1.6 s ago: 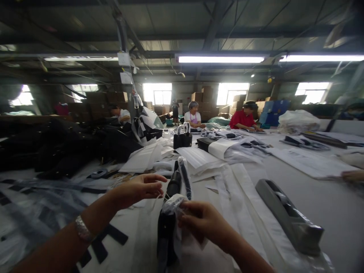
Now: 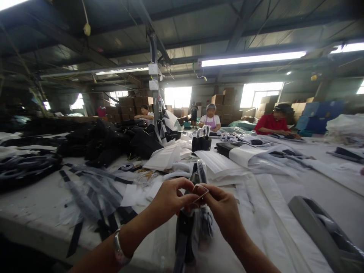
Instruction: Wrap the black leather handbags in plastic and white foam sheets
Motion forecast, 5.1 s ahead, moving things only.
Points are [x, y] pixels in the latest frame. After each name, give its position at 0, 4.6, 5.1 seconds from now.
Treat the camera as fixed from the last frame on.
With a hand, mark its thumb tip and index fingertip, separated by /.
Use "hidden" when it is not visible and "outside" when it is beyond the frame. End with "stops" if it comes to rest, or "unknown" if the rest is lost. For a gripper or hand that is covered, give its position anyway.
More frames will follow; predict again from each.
black leather handbag with gold clasp: hidden [251, 105] [205, 161]
right hand: [198, 188]/[194, 186] [253, 108]/[262, 105] [225, 172]/[233, 162]

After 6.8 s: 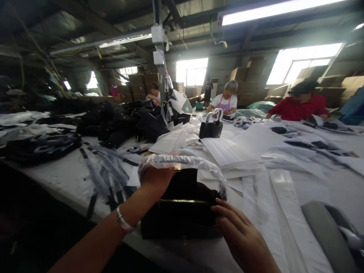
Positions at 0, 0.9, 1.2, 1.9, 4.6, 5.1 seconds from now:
black leather handbag with gold clasp: [181, 209] [195, 218] [191, 213] [191, 212] hidden [193, 209]
white foam sheet: [227, 151] [227, 151] [227, 151] [227, 151] [194, 217] [190, 211]
left hand: [181, 167]/[182, 160] [190, 185]/[190, 168] [187, 200]/[192, 188] [174, 223]/[188, 217] unknown
right hand: [222, 222]/[216, 223] [215, 184]/[216, 186] [215, 213]/[210, 196] [214, 234]/[200, 221] [190, 216]/[181, 205] [193, 206]/[184, 196]

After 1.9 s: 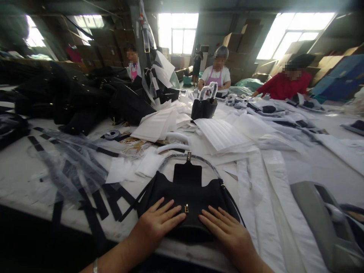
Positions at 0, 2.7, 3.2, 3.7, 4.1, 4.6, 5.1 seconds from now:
white foam sheet: [221, 133] [191, 209] [186, 203] [182, 212] [184, 209] [184, 206] [187, 205]
right hand: [215, 229]/[200, 218] [188, 214]/[176, 202] [190, 201]/[179, 190] [185, 211]/[180, 195] [184, 214]/[180, 194] [183, 211]/[182, 191] [188, 210]/[185, 192]

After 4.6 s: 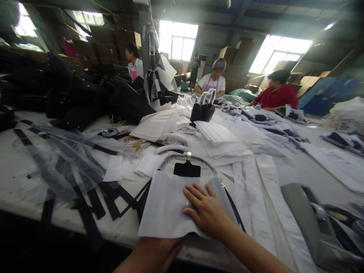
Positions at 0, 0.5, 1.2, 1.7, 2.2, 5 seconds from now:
black leather handbag with gold clasp: [187, 202] [187, 200] [187, 200] [187, 200] [187, 200] [187, 177]
white foam sheet: [183, 206] [187, 205] [188, 205] [188, 205] [187, 205] [186, 185]
left hand: [177, 250]/[186, 230] [189, 213]/[196, 200] [186, 214]/[190, 200] [186, 214]/[190, 201] [186, 212]/[189, 202] [178, 174]/[175, 180]
right hand: [184, 210]/[182, 191] [188, 209]/[185, 192] [194, 208]/[186, 205] [195, 212]/[186, 210] [192, 209]/[184, 199] unknown

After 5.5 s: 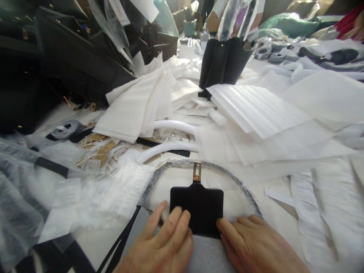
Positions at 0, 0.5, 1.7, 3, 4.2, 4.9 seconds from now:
black leather handbag with gold clasp: [196, 241] [192, 254] outside outside outside outside
white foam sheet: [199, 256] [196, 270] outside outside stops
right hand: [233, 236]/[225, 240] [227, 232]/[229, 246] outside/[204, 264] outside outside outside

